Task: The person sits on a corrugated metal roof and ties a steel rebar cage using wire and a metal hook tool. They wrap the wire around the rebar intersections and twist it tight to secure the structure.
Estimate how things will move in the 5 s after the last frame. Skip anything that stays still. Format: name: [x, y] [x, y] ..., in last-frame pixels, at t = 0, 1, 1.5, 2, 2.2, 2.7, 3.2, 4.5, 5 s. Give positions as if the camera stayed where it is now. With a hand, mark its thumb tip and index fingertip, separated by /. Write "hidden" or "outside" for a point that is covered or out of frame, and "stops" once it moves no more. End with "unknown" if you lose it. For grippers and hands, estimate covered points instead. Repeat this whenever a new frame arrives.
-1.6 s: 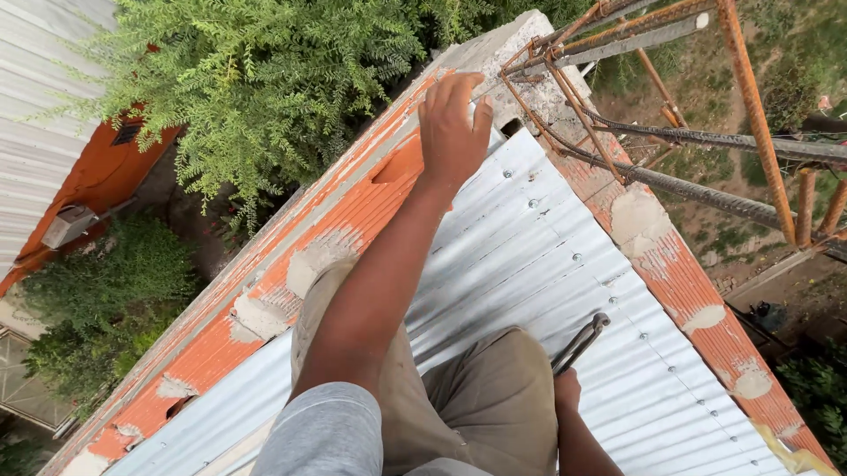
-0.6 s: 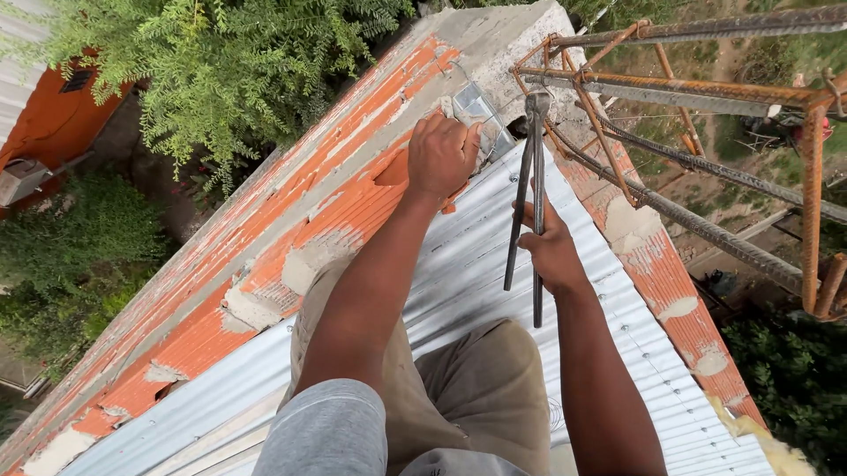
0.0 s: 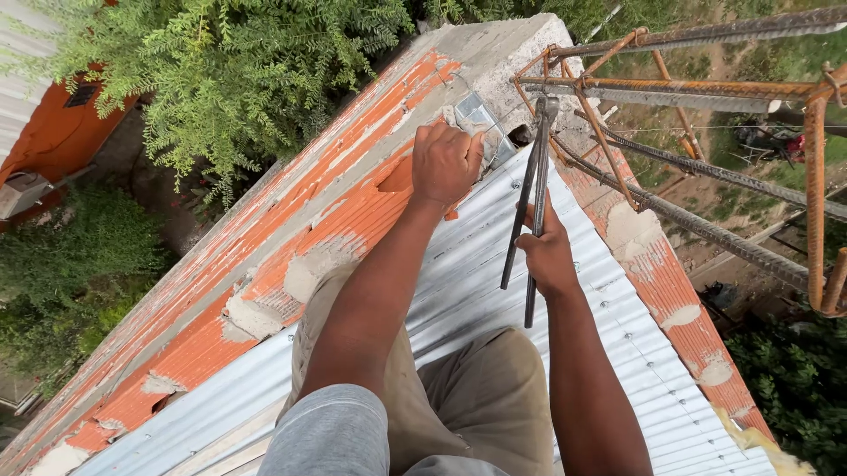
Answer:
long steel pincers: [533, 205] [570, 231] [596, 232] [545, 224] [545, 222] [557, 205] [556, 228] [540, 220] [545, 233]
left hand: [481, 135]/[465, 156] [519, 163]/[511, 193] [551, 161]/[557, 188] [545, 177]/[581, 185] [554, 188]/[579, 181] [592, 197]/[573, 184] [583, 179]/[566, 182] [574, 167]/[541, 152] [574, 157]/[564, 164]
right hand: [517, 242]/[542, 184] [561, 278]/[569, 235] [593, 271]/[589, 260] [529, 320]/[523, 286] [540, 319]/[530, 270] [562, 290]/[575, 272] [572, 296]/[564, 292] [518, 301]/[526, 289] [560, 319]/[518, 283]

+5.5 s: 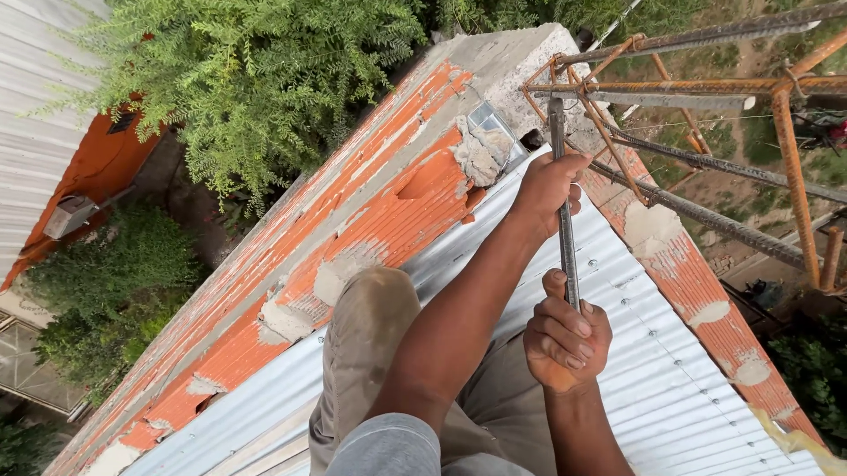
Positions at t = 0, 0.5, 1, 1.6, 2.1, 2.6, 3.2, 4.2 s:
long steel pincers: [565, 218] [553, 217] [553, 199] [571, 203] [568, 194] [569, 215] [600, 326] [584, 383]
left hand: [590, 154]/[579, 160] [536, 102]/[537, 112] [575, 166]/[571, 176] [605, 149]/[572, 155] [577, 154]/[576, 149] [519, 120]/[522, 126] [528, 134]/[516, 149] [553, 104]/[549, 103]
right hand: [584, 307]/[563, 273] [538, 301]/[537, 292] [531, 284]/[547, 271] [564, 267]/[577, 270] [564, 268]/[578, 253] [574, 314]/[548, 276] [597, 408]/[581, 386] [582, 438]/[574, 426]

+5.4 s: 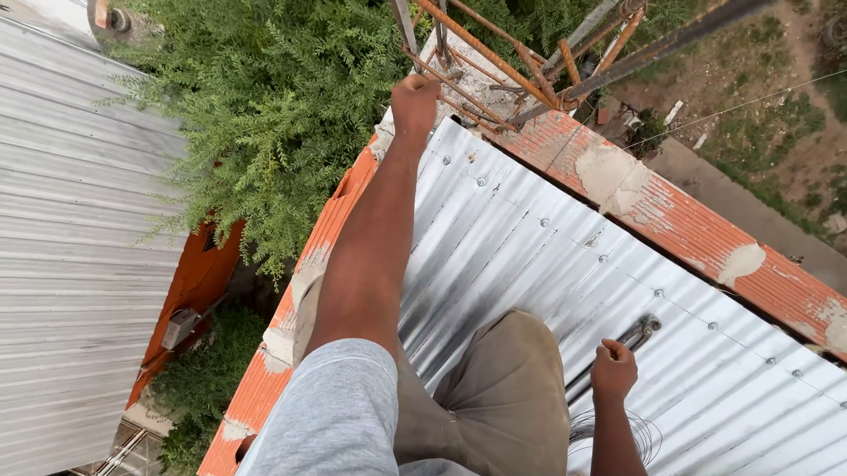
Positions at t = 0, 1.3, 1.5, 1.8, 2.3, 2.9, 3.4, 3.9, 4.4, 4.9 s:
short piece of tie wire: hidden [497, 323] [492, 333] [496, 331] [492, 328] [483, 296] [488, 147] [470, 88] [452, 30] outside
left hand: [435, 83]/[440, 93] [488, 312]/[489, 328] [488, 332]/[485, 343] [490, 333]/[489, 345] [487, 328]/[485, 341] [461, 284]/[458, 291] [380, 200]/[372, 173] [389, 196]/[397, 187] outside outside
right hand: [604, 350]/[604, 342] [508, 320]/[503, 332] [495, 329]/[503, 348] [496, 328]/[504, 341] [494, 323]/[516, 349] [506, 303]/[508, 321] [492, 173]/[476, 171] [498, 6]/[489, 31] outside outside

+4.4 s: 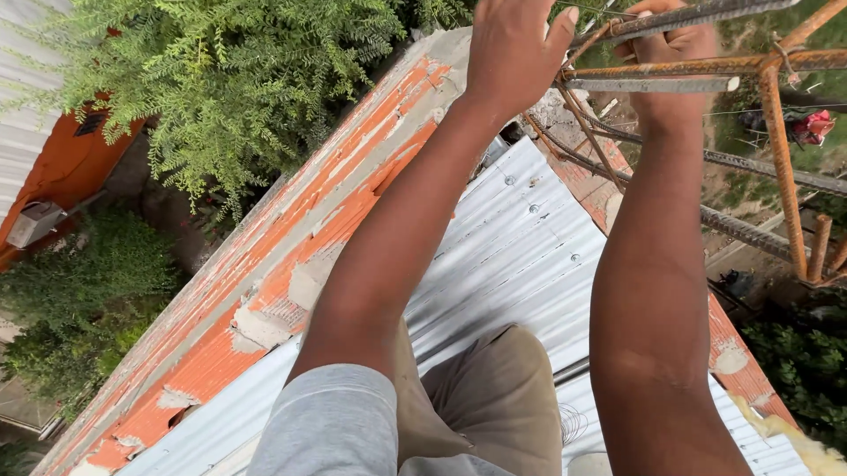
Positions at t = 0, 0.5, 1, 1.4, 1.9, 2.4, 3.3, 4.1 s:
short piece of tie wire: [619, 89] [618, 11] [628, 10] [640, 12] outside [516, 207] [708, 211] [675, 188]
left hand: [570, 12]/[555, 10] outside outside [667, 12]/[671, 3] outside [496, 206]/[498, 216] [451, 179]/[431, 173] [449, 191]/[426, 160]
right hand: [639, 31]/[623, 23] [648, 28]/[638, 15] [627, 49]/[617, 46] [615, 56]/[608, 47] [625, 37]/outside [578, 142]/[618, 100] [665, 210]/[656, 195] [678, 200]/[669, 194]

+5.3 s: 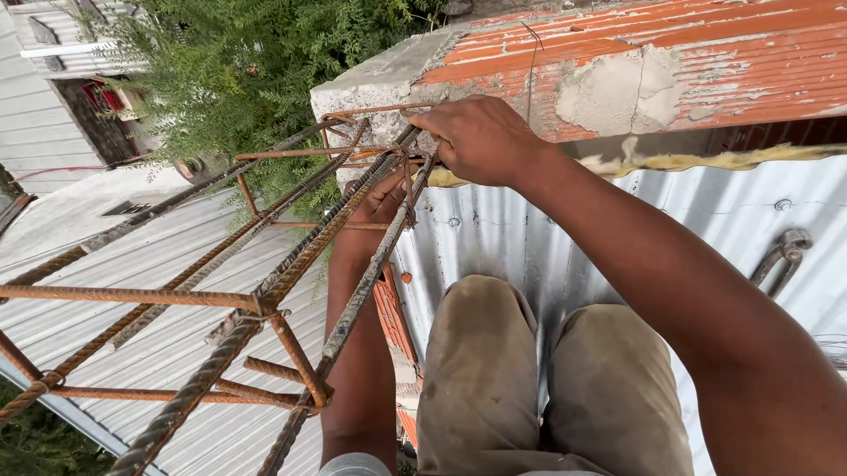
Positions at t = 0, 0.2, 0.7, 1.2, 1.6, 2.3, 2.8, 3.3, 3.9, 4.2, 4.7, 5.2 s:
short piece of tie wire: [421, 136] [422, 138] [417, 142] [418, 141] [427, 131] [423, 133] [427, 145] [431, 138] [446, 140] [439, 132] [426, 133] [447, 132]
left hand: [413, 187]/[421, 165] [422, 178]/[423, 165] [420, 161]/[410, 163] [416, 147]/[405, 166] [443, 153]/[422, 122] [422, 155]/[422, 126] [412, 181]/[425, 128] [438, 156]/[427, 125] [450, 144]/[429, 129] [440, 106]/[433, 127] [445, 146]/[430, 102] [486, 117]/[485, 119]
right hand: [442, 133]/[414, 124] [427, 143]/[419, 132] [414, 132]/[410, 117] [415, 130]/[414, 124] [419, 147]/[417, 127] [428, 132]/[432, 130] [435, 132]/[437, 134] [442, 127]/[439, 128] [441, 144]/[437, 132] [434, 142]/[435, 133] [429, 137]/[434, 128] [431, 145]/[437, 137]

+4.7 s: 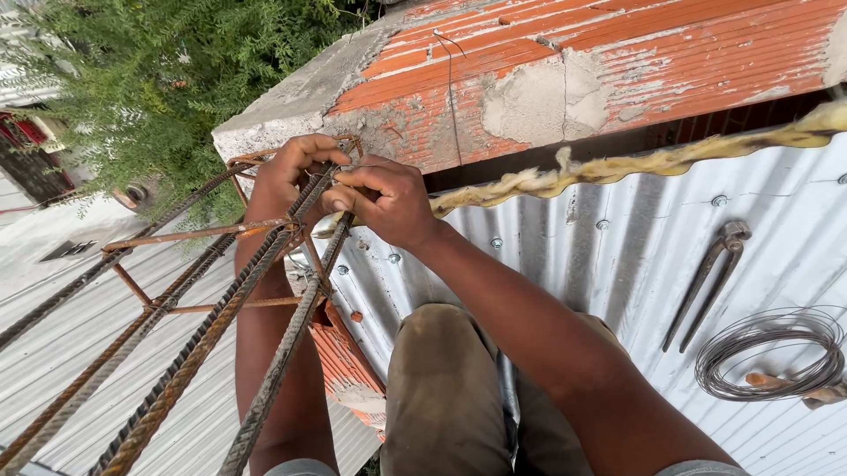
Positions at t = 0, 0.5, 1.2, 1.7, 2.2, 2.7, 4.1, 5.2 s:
long steel pincers: [705, 284] [705, 284] [705, 284] [705, 284] [705, 284] [705, 284] [703, 290] [503, 258]
short piece of tie wire: [331, 182] [353, 178] [360, 187] [320, 195] [328, 187] [326, 187] [330, 189] [325, 206]
left hand: [354, 194]/[332, 143] [390, 161]/[391, 161] [391, 195]/[378, 183] [282, 181]/[273, 194] [325, 211]/[319, 153] [344, 185]/[334, 165] [329, 190]/[323, 169] [317, 204]/[336, 182]
right hand: [333, 188]/[337, 176] [340, 192]/[345, 183] [351, 198]/[375, 207] [339, 192]/[340, 182] [350, 194]/[337, 184] [365, 199]/[334, 188] [680, 318]/[714, 312] [530, 278]/[461, 221]

